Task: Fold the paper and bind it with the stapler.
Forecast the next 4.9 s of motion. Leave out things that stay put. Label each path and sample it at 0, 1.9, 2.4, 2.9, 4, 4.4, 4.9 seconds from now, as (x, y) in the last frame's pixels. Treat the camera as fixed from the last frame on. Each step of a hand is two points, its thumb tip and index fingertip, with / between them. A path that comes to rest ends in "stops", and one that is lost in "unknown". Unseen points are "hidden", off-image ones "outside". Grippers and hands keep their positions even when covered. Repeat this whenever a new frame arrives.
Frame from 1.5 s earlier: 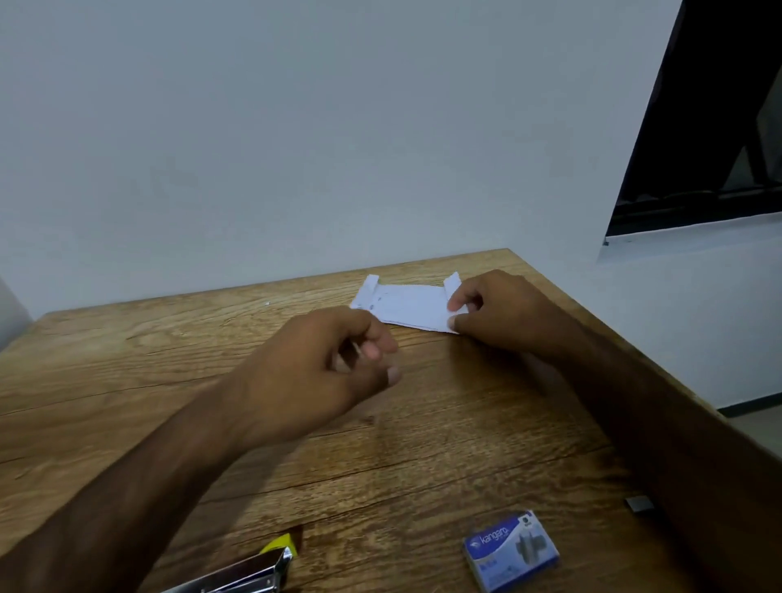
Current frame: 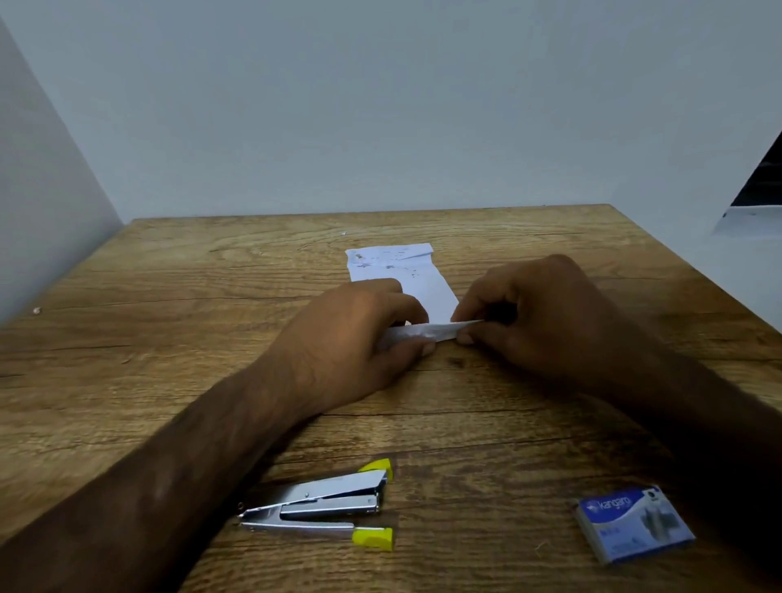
white folded paper: (409, 287) (435, 285) (432, 273) (433, 259) (417, 242) (415, 230) (437, 224)
silver stapler with yellow tips: (324, 505) (324, 505) (371, 415) (451, 343) (451, 326) (463, 327) (457, 319)
left hand: (434, 336)/(429, 332) (410, 330)/(406, 329) (396, 333)/(397, 316) (395, 279)/(388, 280) (402, 271)/(399, 267) (405, 266)/(401, 260) (423, 268)/(422, 267)
right hand: (460, 335)/(452, 323) (361, 498)/(359, 477) (402, 413)/(362, 346) (423, 299)/(394, 299) (396, 336)/(402, 320) (405, 333)/(420, 318) (436, 249)/(415, 291)

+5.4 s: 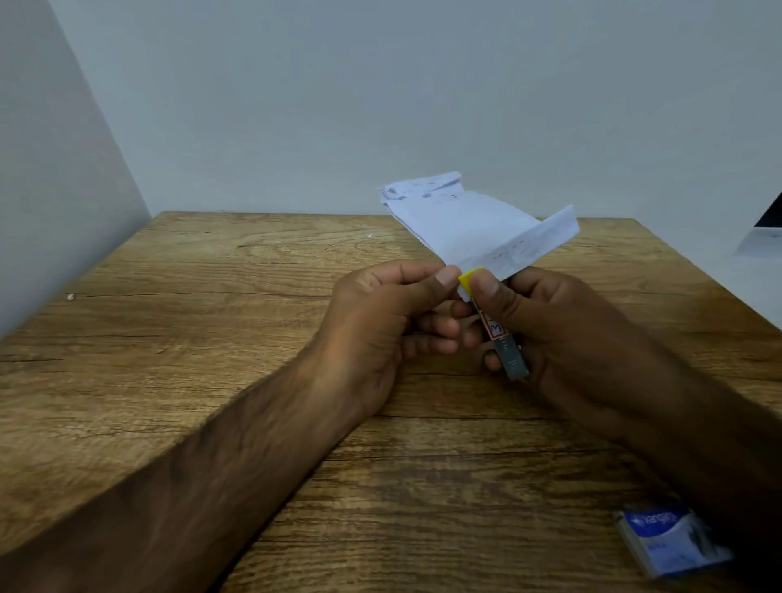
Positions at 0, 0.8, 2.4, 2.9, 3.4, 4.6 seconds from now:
white folded paper: (470, 226) (493, 258) (468, 281) (488, 307) (580, 283) (615, 243)
silver stapler with yellow tips: (496, 328) (501, 329) hidden (437, 559) stops
left hand: (454, 275)/(457, 278) (500, 282)/(512, 304) (452, 295)/(451, 309) (468, 340)/(449, 307) (561, 319)/(549, 310) (610, 272)/(574, 261)

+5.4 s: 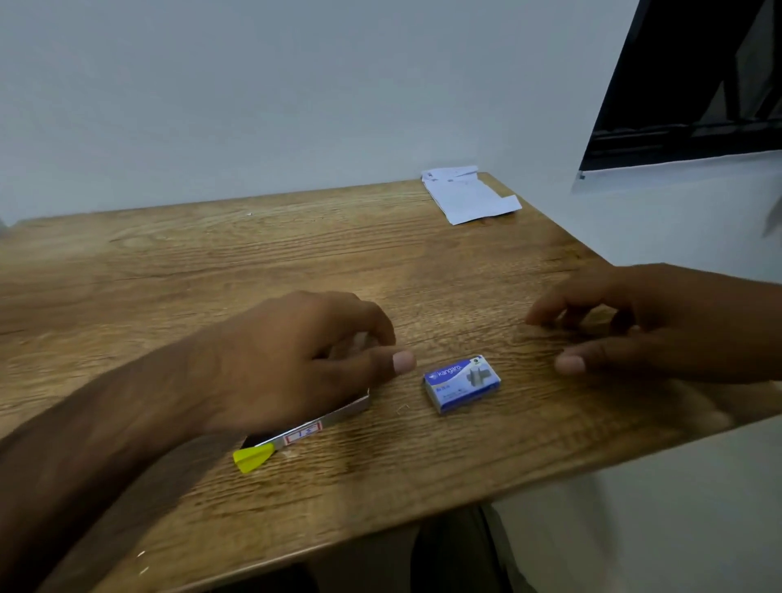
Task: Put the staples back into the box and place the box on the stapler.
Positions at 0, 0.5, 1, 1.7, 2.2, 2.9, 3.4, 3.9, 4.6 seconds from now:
blue staple box: (462, 383) (462, 383) (462, 383) (473, 387) (470, 385) (493, 382) (479, 384) (468, 383) (494, 388)
small strip of staples: (572, 358) (570, 354) (536, 371) hidden hidden hidden hidden hidden hidden
left hand: (419, 351)/(398, 355) (470, 419)/(448, 358) (483, 415)/(466, 369) (478, 413)/(467, 357) (470, 412)/(455, 366) (452, 412)/(461, 382) (452, 420)/(437, 380) (450, 427)/(427, 337) (451, 411)/(444, 386)
right hand: (582, 363)/(522, 318) (573, 368)/(538, 342) (560, 388)/(514, 364) (532, 383)/(495, 345) (487, 415)/(429, 353) (518, 406)/(480, 374) (469, 412)/(454, 396) unknown

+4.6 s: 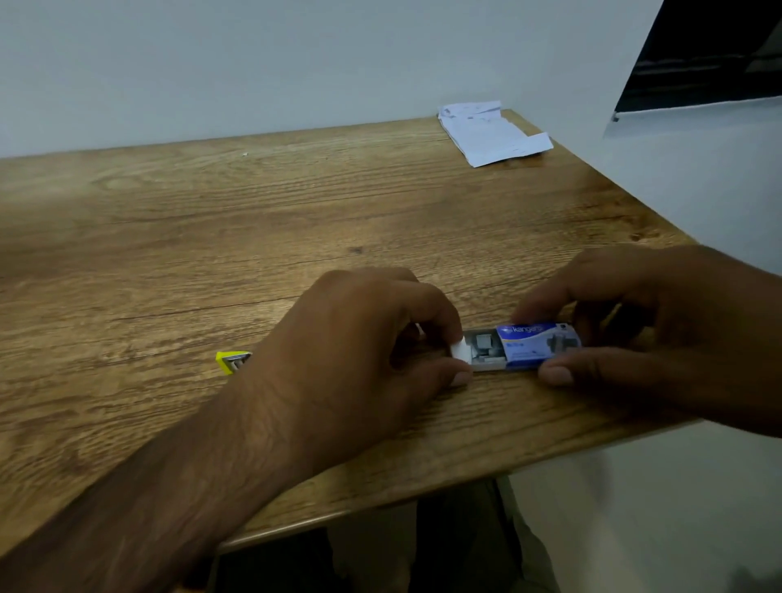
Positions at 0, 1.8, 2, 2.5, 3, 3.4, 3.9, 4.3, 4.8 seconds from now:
silver stapler with yellow tips: (237, 362) hidden hidden hidden hidden (283, 386) (282, 317) (287, 183) (290, 151)
blue staple box: (525, 346) hidden (543, 325) (502, 332) (424, 345) (283, 369) (282, 293) (280, 162) (287, 131)

